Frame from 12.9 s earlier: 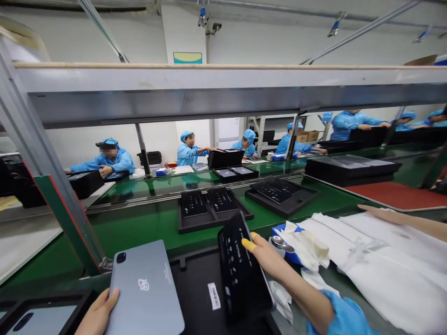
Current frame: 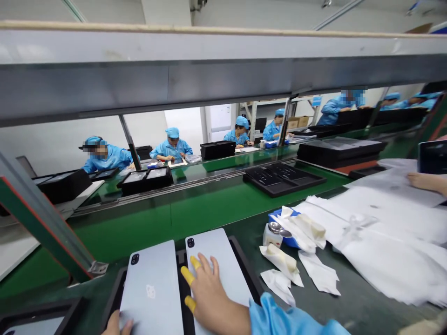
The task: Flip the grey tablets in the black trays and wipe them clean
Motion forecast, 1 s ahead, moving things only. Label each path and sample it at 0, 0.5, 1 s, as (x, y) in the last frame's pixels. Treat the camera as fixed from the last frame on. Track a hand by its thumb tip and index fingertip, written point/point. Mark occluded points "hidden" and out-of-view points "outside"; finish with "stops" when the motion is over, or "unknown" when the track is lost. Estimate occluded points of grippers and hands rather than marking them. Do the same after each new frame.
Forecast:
grey tablet: (218, 277) (230, 265) (248, 259)
right hand: (187, 297)/(184, 267) (226, 263)/(213, 232) (259, 239)/(253, 242)

